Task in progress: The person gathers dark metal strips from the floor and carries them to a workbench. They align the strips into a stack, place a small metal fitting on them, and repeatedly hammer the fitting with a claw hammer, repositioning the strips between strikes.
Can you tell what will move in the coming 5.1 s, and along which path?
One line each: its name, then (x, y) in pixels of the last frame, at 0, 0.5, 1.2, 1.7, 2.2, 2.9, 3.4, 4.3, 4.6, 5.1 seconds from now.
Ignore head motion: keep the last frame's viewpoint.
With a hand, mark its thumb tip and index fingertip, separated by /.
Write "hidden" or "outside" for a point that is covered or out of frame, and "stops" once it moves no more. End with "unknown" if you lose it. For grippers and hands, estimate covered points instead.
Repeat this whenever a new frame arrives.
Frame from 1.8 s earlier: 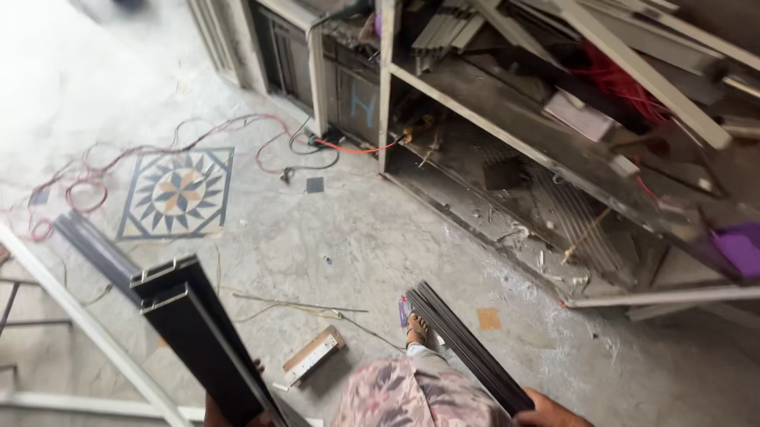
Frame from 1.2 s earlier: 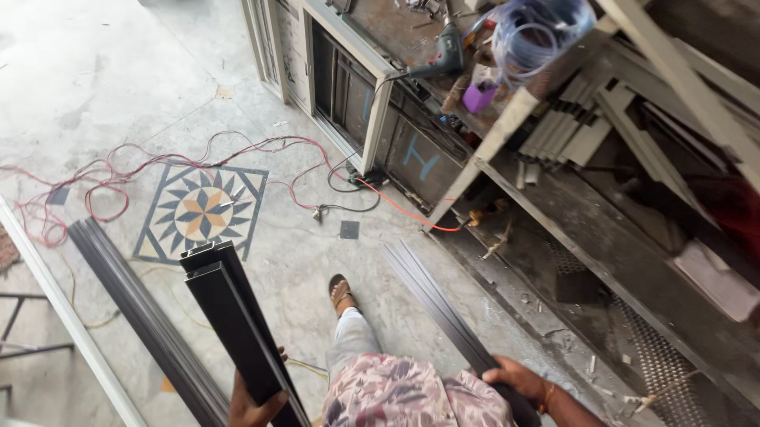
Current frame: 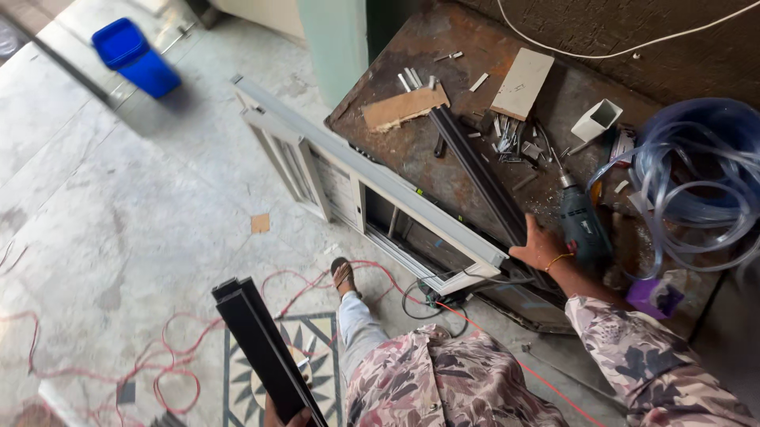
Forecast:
narrow bunch of dark metal strips: (489, 190) (449, 213) (417, 157) (414, 166) (427, 161) (427, 161) (427, 161) (427, 161) (427, 161) (424, 168)
wide bunch of dark metal strips: (268, 356) (243, 232) (224, 209) (203, 136) (339, 125) (567, 291) (571, 318) (447, 173) (442, 171) (439, 168)
left hand: (313, 390)/(285, 353) (248, 256)/(248, 232) (243, 244)/(236, 216) (231, 149)/(240, 119) (352, 133)/(373, 128) (459, 148)/(460, 153) (499, 174)/(495, 171) (371, 253)/(378, 255) (416, 210)/(422, 211) (442, 193)/(446, 186)
right hand: (500, 245)/(522, 196) (465, 274)/(488, 226) (455, 207)/(462, 170) (464, 211)/(466, 176) (406, 209)/(404, 175) (527, 333)/(563, 309) (539, 369)/(585, 343) (470, 207)/(467, 160) (462, 200)/(464, 150) (448, 171)/(479, 145)

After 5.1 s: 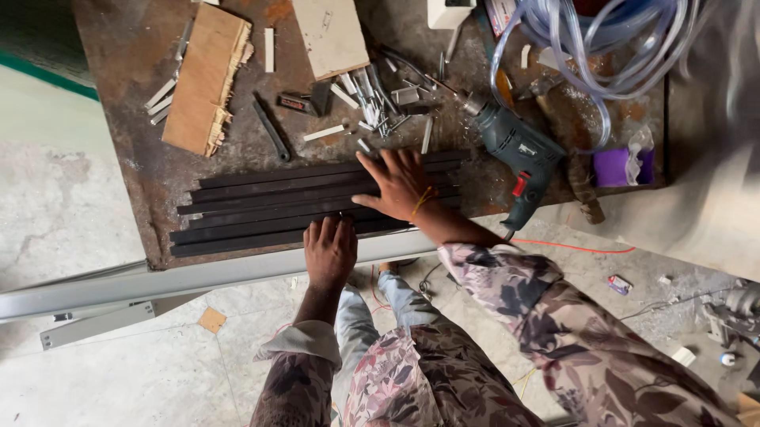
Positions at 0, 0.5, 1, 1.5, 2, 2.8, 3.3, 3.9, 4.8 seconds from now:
narrow bunch of dark metal strips: (311, 229) (308, 228) (313, 223) (327, 229) stops
small rectangular metal fitting: hidden hidden (423, 106) (421, 102) (446, 228) (434, 422) outside outside (569, 393)
left hand: (354, 222)/(350, 211) (351, 219)/(348, 210) (348, 218)/(345, 212) (360, 238)/(358, 225) (396, 279)/(400, 272) (420, 413)/(424, 407) outside outside outside
right hand: (338, 199)/(343, 137) (384, 126)/(394, 125) (396, 99)/(406, 94) (394, 96)/(409, 71) (436, 238)/(441, 217) (418, 426)/(431, 396) outside/(481, 426) outside (548, 401)/(555, 369)

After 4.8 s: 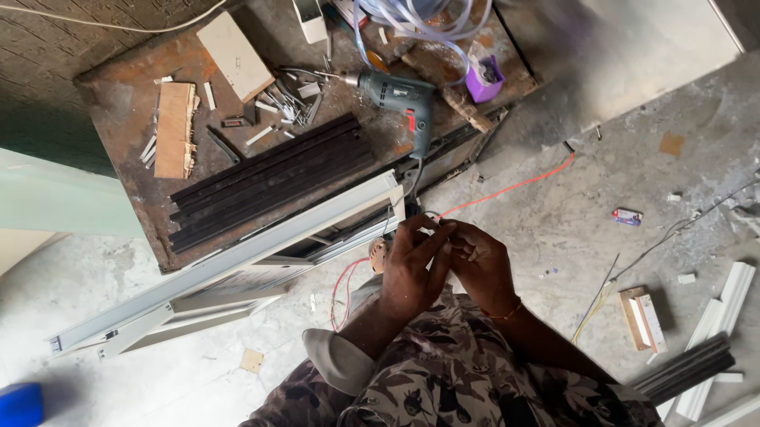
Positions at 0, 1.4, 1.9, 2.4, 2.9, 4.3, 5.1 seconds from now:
small rectangular metal fitting: (437, 225) (343, 126) (343, 135) (342, 135) (345, 128) (348, 138) (343, 139)
claw hammer with wooden handle: (448, 90) (448, 90) (442, 95) (438, 116) (384, 138) (419, 162) (410, 165)
left hand: (449, 249)/(451, 226) (346, 130)/(341, 115) (343, 142)/(337, 128) (342, 143)/(337, 129) (346, 134)/(340, 120) (347, 146)/(341, 133) (340, 148)/(336, 135)
right hand: (444, 250)/(443, 226) (465, 134)/(484, 101) (473, 138)/(478, 133) (441, 161)/(447, 161) (400, 165)/(408, 152) (421, 198)/(430, 198) (415, 200)/(424, 192)

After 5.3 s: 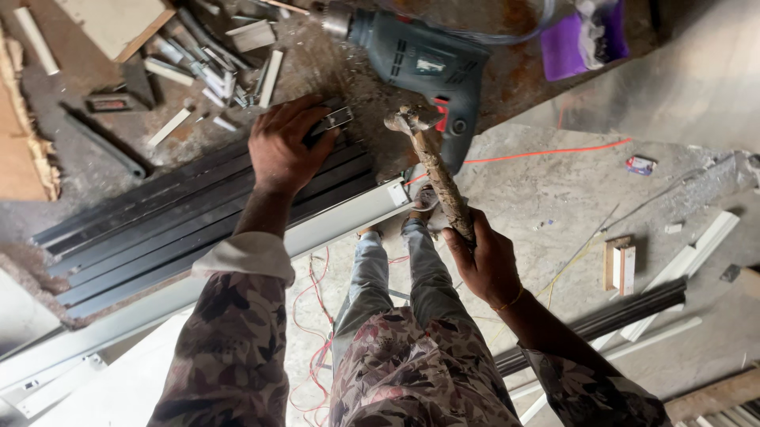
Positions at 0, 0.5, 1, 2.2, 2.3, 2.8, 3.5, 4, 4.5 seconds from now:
small rectangular metal fitting: (337, 119) (345, 111) (324, 96) (326, 138) (326, 138) (327, 138) (342, 128) (338, 126) (337, 144)
claw hammer with wooden handle: (438, 176) (415, 159) (455, 168) (457, 197) (456, 197) (453, 196) (402, 168) (460, 185) (458, 193)
left hand: (335, 131)/(325, 112) (339, 126)/(329, 105) (325, 111)/(312, 91) (325, 151)/(314, 133) (325, 152)/(314, 133) (324, 151)/(315, 132) (336, 141)/(326, 119) (333, 140)/(323, 117) (330, 156)/(321, 136)
right hand: (446, 231)/(459, 211) (421, 219)/(437, 191) (454, 227)/(468, 221) (451, 253)/(463, 238) (450, 253)/(464, 239) (447, 250)/(463, 235) (413, 229)/(430, 204) (457, 242)/(471, 232) (445, 242)/(453, 243)

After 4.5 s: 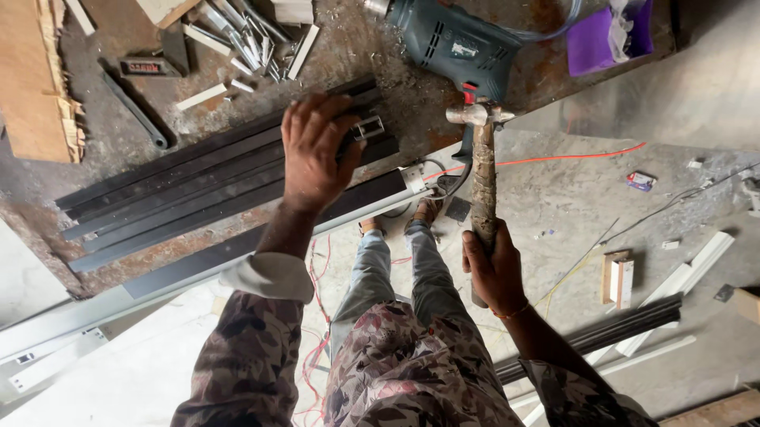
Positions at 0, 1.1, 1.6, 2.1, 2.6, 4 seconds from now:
small rectangular metal fitting: (368, 128) (368, 138) (376, 137) (387, 130) (390, 133) (380, 153)
claw hammer with wooden handle: (483, 184) (488, 198) (467, 188) (476, 196) (498, 185) (451, 207)
left hand: (359, 140)/(353, 119) (363, 152)/(359, 133) (368, 150)/(363, 131) (379, 145)/(373, 127) (379, 145)/(376, 125) (370, 162)/(368, 148)
right hand: (466, 232)/(473, 235) (475, 249)/(482, 243) (471, 241)/(483, 224) (460, 235)/(478, 208) (488, 241)/(502, 232) (463, 252)/(474, 233)

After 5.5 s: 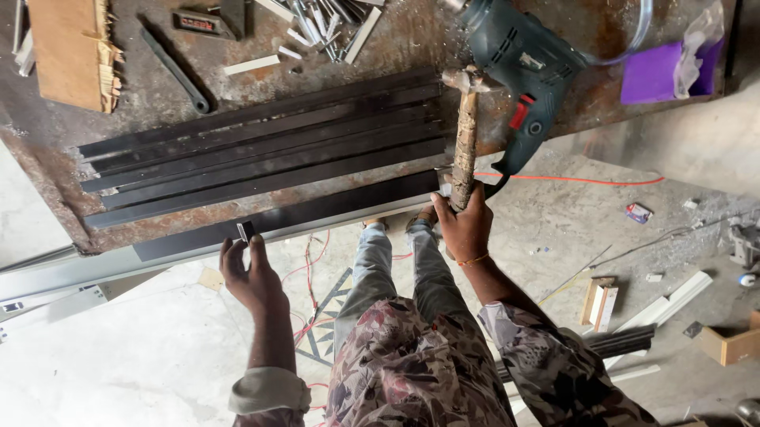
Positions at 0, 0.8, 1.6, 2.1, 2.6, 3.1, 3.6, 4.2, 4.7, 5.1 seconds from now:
narrow bunch of dark metal strips: (287, 216) (287, 218) (271, 188) (258, 186) stops
small rectangular metal fitting: (246, 231) (208, 226) (213, 191) (221, 198) (432, 148) (411, 148) (403, 146) (410, 143) (424, 135) (392, 119)
claw hammer with wooden handle: (465, 142) (477, 135) (476, 100) (476, 90) (531, 172) (527, 196) (509, 207) (466, 195) (519, 187) (545, 213)
left hand: (255, 237)/(246, 237) (213, 234)/(214, 232) (219, 201)/(222, 201) (232, 208)/(222, 207) (420, 154)/(418, 140) (402, 156)/(401, 139) (397, 156)/(394, 140) (409, 152)/(406, 133) (418, 141)/(412, 124) (396, 133)/(381, 112)
right hand: (433, 192)/(455, 180) (443, 182)/(458, 179) (440, 152)/(458, 143) (441, 147)/(459, 135) (489, 220)/(505, 208) (499, 241)/(514, 231) (496, 252)/(511, 237) (479, 241)/(494, 228) (508, 237)/(524, 231) (534, 263)/(543, 265)

